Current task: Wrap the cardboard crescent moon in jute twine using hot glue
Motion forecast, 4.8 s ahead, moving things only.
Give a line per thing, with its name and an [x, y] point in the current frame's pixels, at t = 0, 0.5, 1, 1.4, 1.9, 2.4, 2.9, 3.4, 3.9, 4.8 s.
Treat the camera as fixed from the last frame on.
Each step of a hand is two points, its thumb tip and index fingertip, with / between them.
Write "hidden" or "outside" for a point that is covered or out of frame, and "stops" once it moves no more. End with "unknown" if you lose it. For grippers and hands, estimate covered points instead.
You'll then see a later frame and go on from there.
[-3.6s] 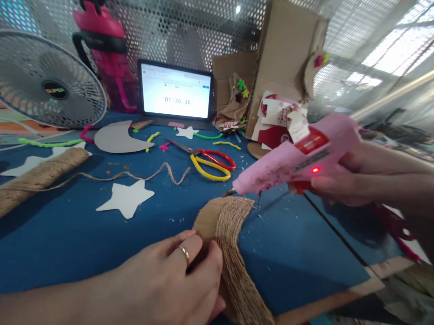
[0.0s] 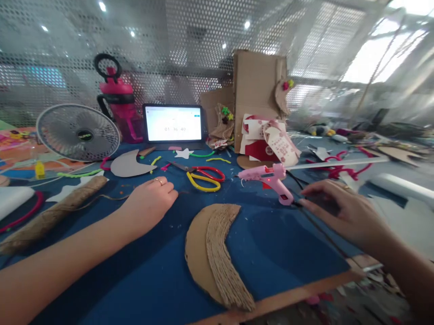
twine-covered cardboard crescent moon: [209, 253] [209, 253] [209, 251] [208, 248] [208, 250] [206, 250] [202, 257] [207, 237] stops
jute twine strand: [115, 199] [137, 196] [151, 192] [158, 190] [161, 191] [161, 193] [164, 192] [165, 191] [168, 190] [164, 192]
left hand: [174, 196]/[168, 203] [199, 203]/[208, 203] [202, 205]/[210, 209] [204, 207]/[212, 210] [205, 210]/[213, 211] [206, 213]/[213, 216] [215, 229]/[215, 214] [216, 233]/[221, 213] [216, 234]/[222, 213] [209, 232]/[211, 221]
right hand: [300, 202]/[302, 196] [226, 195]/[214, 191] [225, 198]/[219, 204] [228, 196]/[221, 197] [229, 198]/[225, 204] [229, 202]/[225, 207] [234, 211]/[233, 217] [239, 206]/[233, 209] [235, 221]/[235, 218] [237, 225]/[231, 217]

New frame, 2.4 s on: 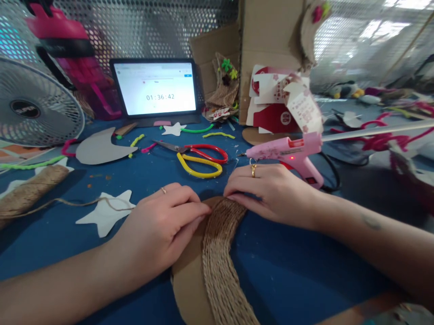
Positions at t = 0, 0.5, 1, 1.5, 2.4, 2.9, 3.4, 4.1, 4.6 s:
twine-covered cardboard crescent moon: [203, 260] [198, 270] [204, 240] [205, 240] [205, 237] [203, 248] [207, 247] [207, 242] [209, 237]
jute twine strand: [103, 200] [107, 199] [111, 195] [114, 195] [107, 199] [103, 205] [99, 207] [95, 206] [84, 209]
left hand: [201, 212]/[212, 214] [214, 235]/[214, 212] [216, 239]/[223, 208] [216, 240]/[223, 208] [206, 239]/[209, 221] [212, 288]/[204, 233] [205, 278]/[202, 229] [205, 280]/[204, 227] [205, 276]/[203, 226]
right hand: [233, 193]/[228, 199] [241, 205]/[239, 212] [248, 199]/[239, 202] [243, 220]/[242, 215] [245, 226]/[236, 214] [245, 228]/[236, 216] [245, 234]/[238, 205] [245, 228]/[235, 213] [234, 238]/[221, 218]

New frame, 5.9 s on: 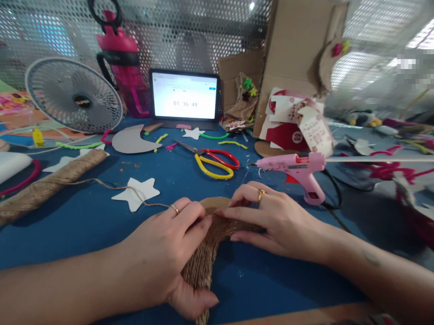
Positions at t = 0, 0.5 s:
left hand: [211, 297]/[210, 225] [210, 286]/[199, 233]

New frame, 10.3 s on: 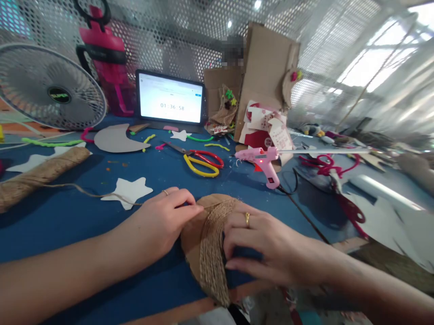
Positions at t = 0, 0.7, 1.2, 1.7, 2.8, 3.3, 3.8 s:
twine-covered cardboard crescent moon: [205, 242] [203, 236] [206, 234] [206, 234] [207, 231] [207, 226] [206, 225]
jute twine strand: [108, 194] [101, 200] [100, 204] [101, 206] [90, 207] [87, 208] [77, 210]
left hand: [187, 211]/[204, 212] [185, 223]/[196, 228] [199, 244]/[195, 244] [214, 311]/[196, 240] [214, 294]/[197, 232] [218, 286]/[197, 226] [219, 289]/[199, 228]
right hand: [229, 261]/[231, 252] [222, 224]/[215, 204] [222, 223]/[217, 203] [223, 226]/[218, 203] [223, 220]/[226, 197] [219, 225]/[213, 198] [215, 231]/[207, 204]

